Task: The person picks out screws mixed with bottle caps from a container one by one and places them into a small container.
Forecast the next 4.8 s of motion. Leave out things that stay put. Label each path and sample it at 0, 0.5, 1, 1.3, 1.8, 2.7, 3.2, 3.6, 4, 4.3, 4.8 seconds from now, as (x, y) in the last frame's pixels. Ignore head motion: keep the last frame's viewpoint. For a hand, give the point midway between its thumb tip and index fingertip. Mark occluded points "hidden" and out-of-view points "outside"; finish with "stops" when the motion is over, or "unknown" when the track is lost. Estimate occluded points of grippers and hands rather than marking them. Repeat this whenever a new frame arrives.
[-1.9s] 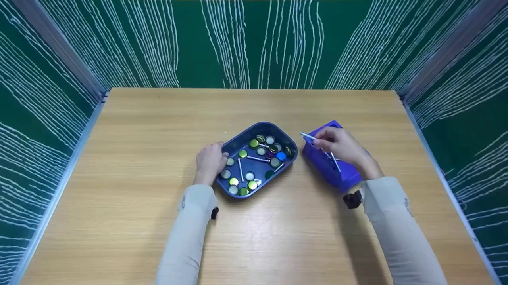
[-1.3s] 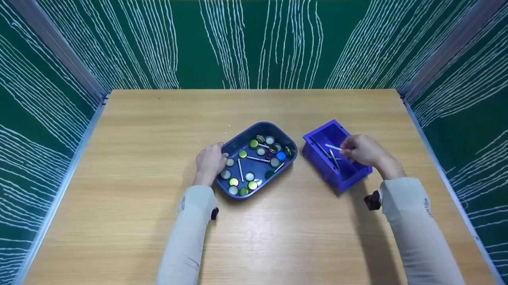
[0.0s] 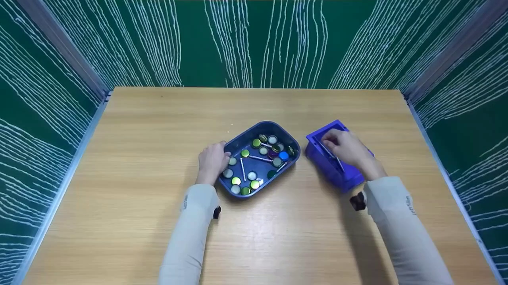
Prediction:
silver screw: (260, 158) (260, 158) (260, 158) (260, 158) (260, 160) (262, 161) (261, 150) (263, 142) (273, 134) (288, 126) (318, 120)
right hand: (333, 140) (305, 140) (285, 148) (279, 155) (274, 162) (277, 160) (276, 155) (276, 150) (284, 142) (298, 135) (328, 126)

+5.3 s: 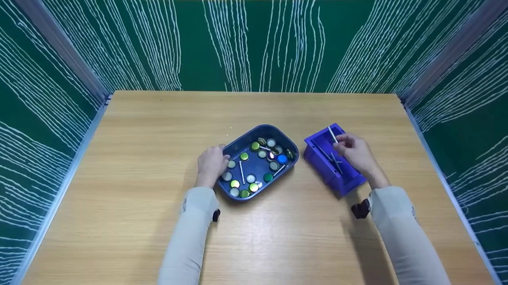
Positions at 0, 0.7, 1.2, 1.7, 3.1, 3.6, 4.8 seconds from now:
silver screw: (333, 135) (333, 152) stops
right hand: (344, 140) (349, 150) (346, 145) (340, 134) (260, 170) (258, 176) (266, 165)

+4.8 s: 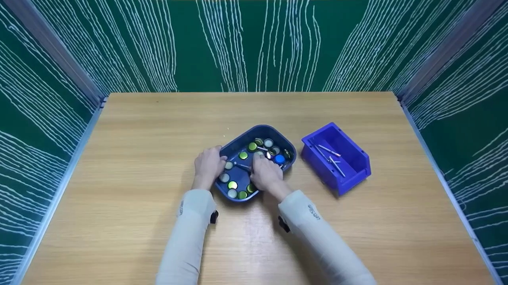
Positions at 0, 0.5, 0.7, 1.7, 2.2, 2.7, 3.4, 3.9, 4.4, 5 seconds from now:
silver screw: (244, 166) (247, 165) (247, 168) (258, 141) (280, 128) (313, 125) (332, 140) (329, 146) (320, 144) (320, 143)
right hand: (263, 165) (262, 166) (264, 170) (269, 146) (290, 135) (321, 131) (339, 144) (338, 151) (339, 147) (328, 136)

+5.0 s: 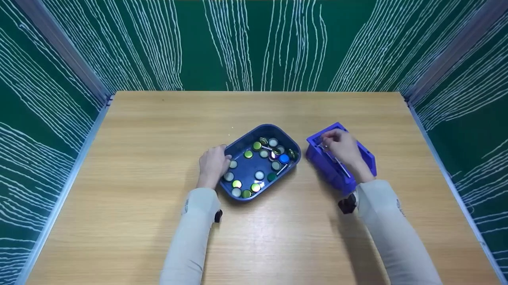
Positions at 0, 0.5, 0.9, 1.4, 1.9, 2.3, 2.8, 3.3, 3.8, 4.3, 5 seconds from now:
silver screw: (268, 148) (268, 148) (268, 148) (266, 147) (267, 156) (266, 161) (265, 161) (264, 162) (263, 163) (263, 154) (275, 141)
right hand: (334, 137) (311, 132) (287, 150) (279, 154) (282, 157) (281, 163) (276, 167) (275, 169) (277, 164) (277, 155) (288, 146)

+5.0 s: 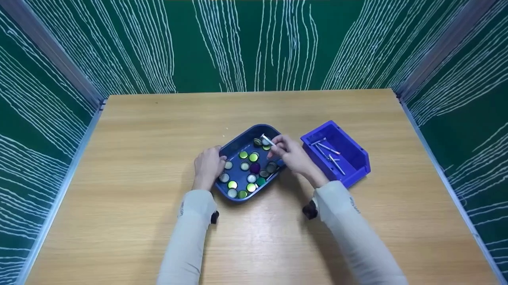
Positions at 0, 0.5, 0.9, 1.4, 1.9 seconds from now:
silver screw: (269, 140) (297, 132) (322, 134) (334, 143) (329, 155)
right hand: (282, 145) (310, 137) (334, 137) (346, 146) (348, 152)

